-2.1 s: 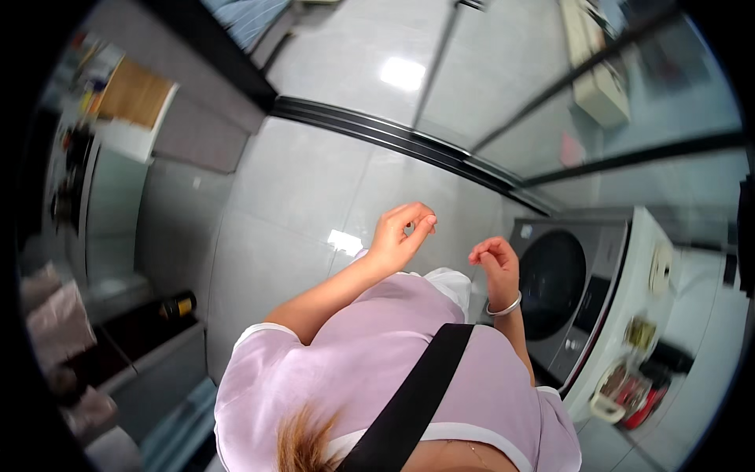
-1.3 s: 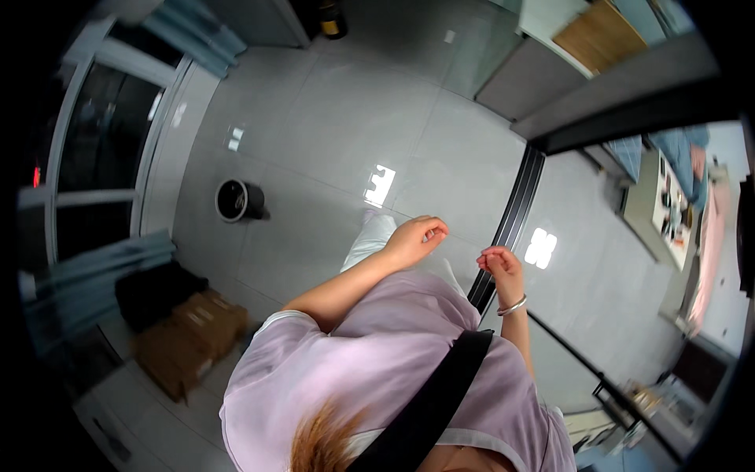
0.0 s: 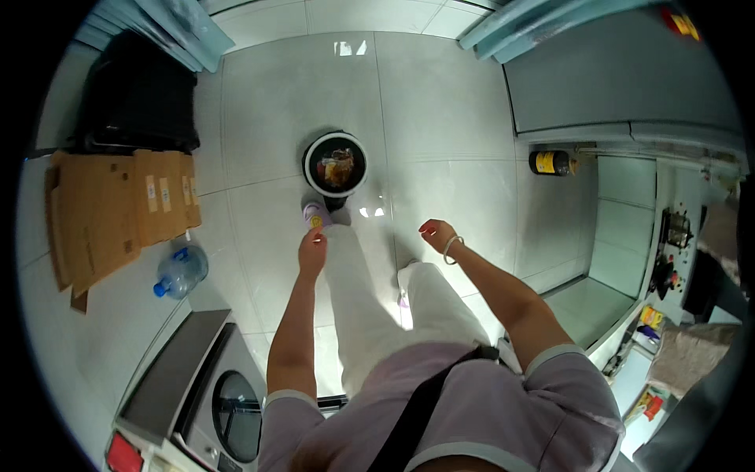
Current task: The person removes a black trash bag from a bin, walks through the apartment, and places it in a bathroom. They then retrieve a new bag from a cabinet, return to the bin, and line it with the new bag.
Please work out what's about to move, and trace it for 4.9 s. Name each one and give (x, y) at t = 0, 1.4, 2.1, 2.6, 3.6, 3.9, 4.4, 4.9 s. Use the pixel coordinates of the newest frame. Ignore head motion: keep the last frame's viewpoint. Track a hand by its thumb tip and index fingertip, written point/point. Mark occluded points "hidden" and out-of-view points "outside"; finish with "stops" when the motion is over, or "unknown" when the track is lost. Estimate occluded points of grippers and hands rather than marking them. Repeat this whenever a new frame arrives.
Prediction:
white plastic bin rim ring: (335, 164) (370, 166) (415, 125) (403, 124) (419, 130) (421, 135) (429, 137) (441, 136)
left hand: (323, 236)/(322, 228) (307, 186)/(302, 186) (316, 141)/(320, 134) (317, 148)/(317, 146) (310, 173)/(310, 173) (321, 186)/(323, 187) (325, 189)/(326, 184) (330, 171)/(327, 164)
right hand: (423, 232)/(421, 229) (397, 172)/(402, 171) (417, 147)/(416, 147) (408, 144)/(404, 143) (413, 154)/(413, 154) (413, 159)/(412, 158) (417, 161)/(415, 161) (422, 158)/(419, 157)

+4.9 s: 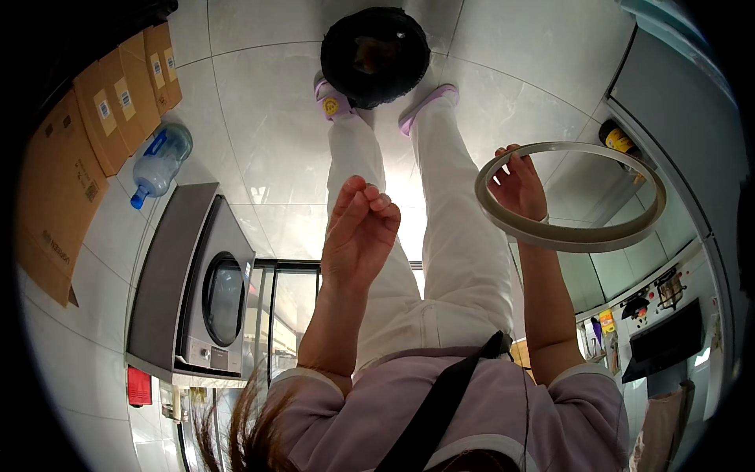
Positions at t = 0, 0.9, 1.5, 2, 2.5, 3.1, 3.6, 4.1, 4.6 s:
white plastic bin rim ring: (570, 196) outside outside outside outside outside outside outside outside
left hand: (357, 197)/(354, 179) (243, 445)/(215, 442) outside outside (300, 461)/(295, 460) outside outside outside outside
right hand: (516, 155)/(513, 150) outside outside outside outside outside outside outside outside

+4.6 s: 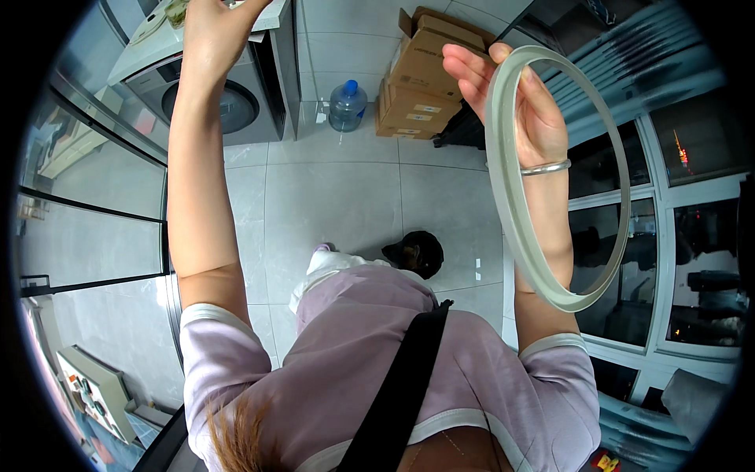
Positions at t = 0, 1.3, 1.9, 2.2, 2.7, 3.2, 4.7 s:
white plastic bin rim ring: (557, 178) (535, 206) (497, 175) (447, 242) (419, 265) (422, 257) (422, 257)
left hand: outside outside outside (389, 129)/(390, 129) (386, 227)/(388, 225) (400, 225)/(403, 222) (236, 184)/(232, 184)
right hand: (526, 62)/(502, 66) (494, 139)/(479, 134) (478, 187)/(478, 194) (450, 265)/(450, 270) (421, 282)/(418, 286) (425, 272)/(427, 272) (382, 182)/(381, 195)

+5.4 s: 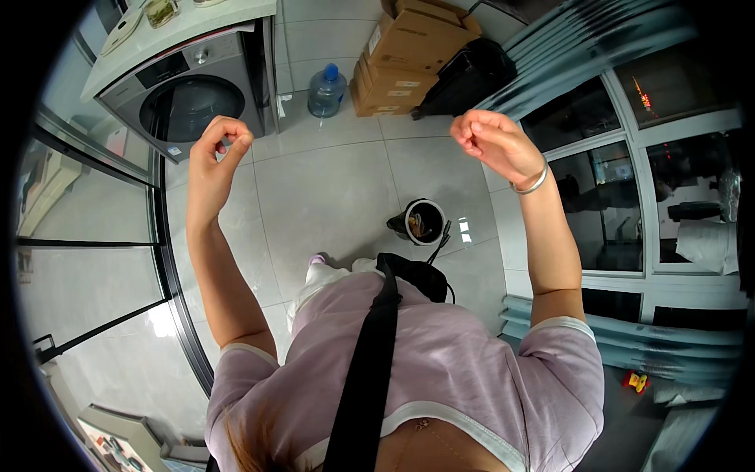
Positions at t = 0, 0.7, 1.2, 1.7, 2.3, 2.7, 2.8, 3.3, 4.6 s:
left hand: (248, 137)/(243, 142) (260, 153)/(262, 155) (296, 164)/(317, 170) (297, 168)/(322, 176) (295, 177)/(318, 187) (295, 187)/(316, 195) (298, 186)/(317, 195) (321, 194)/(318, 192) (456, 228)/(457, 226)
right hand: (473, 123)/(470, 139) (503, 82)/(499, 92) outside outside (594, 4)/outside (598, 15)/(590, 18) (603, 29)/(596, 30) (590, 110)/(585, 109) (467, 258)/(469, 253)

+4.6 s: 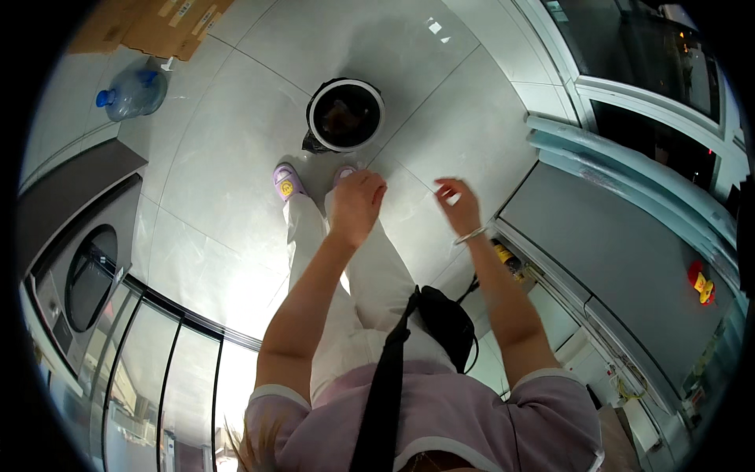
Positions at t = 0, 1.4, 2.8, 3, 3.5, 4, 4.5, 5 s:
white plastic bin rim ring: (346, 114) (346, 114) (346, 118) (360, 135) (409, 147) (415, 153) (421, 145) (416, 108)
left hand: (381, 188)/(380, 187) (339, 140)/(339, 121) (317, 130)/(309, 118) (325, 134)/(319, 122) (316, 153)/(311, 150) (303, 150)/(308, 151) (373, 159)/(375, 153) (343, 148)/(343, 145)
right hand: (437, 195)/(438, 183) (369, 221)/(372, 215) (372, 145)/(381, 142) (384, 160)/(392, 157) (401, 175)/(407, 175) (394, 168)/(392, 166) (390, 133)/(389, 129) (394, 114)/(392, 111)

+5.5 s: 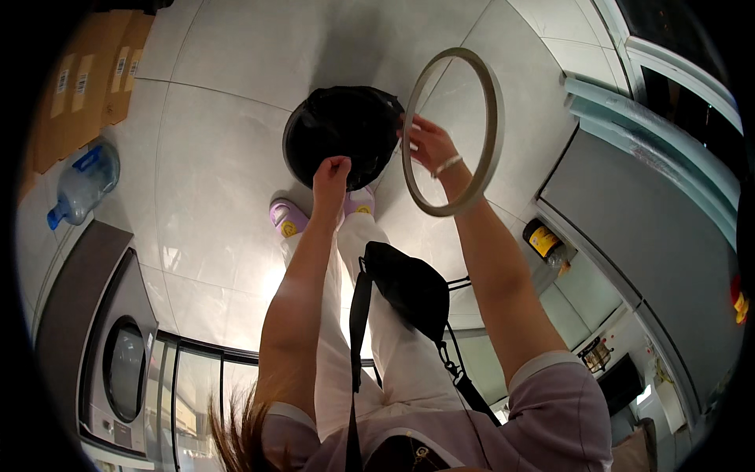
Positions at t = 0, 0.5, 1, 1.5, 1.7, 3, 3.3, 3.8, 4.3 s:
white plastic bin rim ring: (453, 132) (474, 159) (449, 181) (430, 152) (369, 160) (306, 166) (306, 166) (306, 166) hidden
black trash bag: (348, 136) (340, 137) (335, 154) (282, 233) (240, 326) (176, 344) (180, 408) outside outside
left hand: (346, 161)/(347, 160) (348, 171)/(354, 175) (335, 192)/(335, 188) (298, 347)/(302, 311) (255, 439)/(248, 399) (181, 406)/(175, 384) (209, 456)/(203, 448) outside outside
right hand: (407, 130)/(402, 117) (408, 153)/(397, 146) (404, 182)/(399, 173) (420, 183)/(423, 172) (404, 194)/(406, 187) (342, 193)/(341, 187) (106, 377)/(96, 338) outside outside

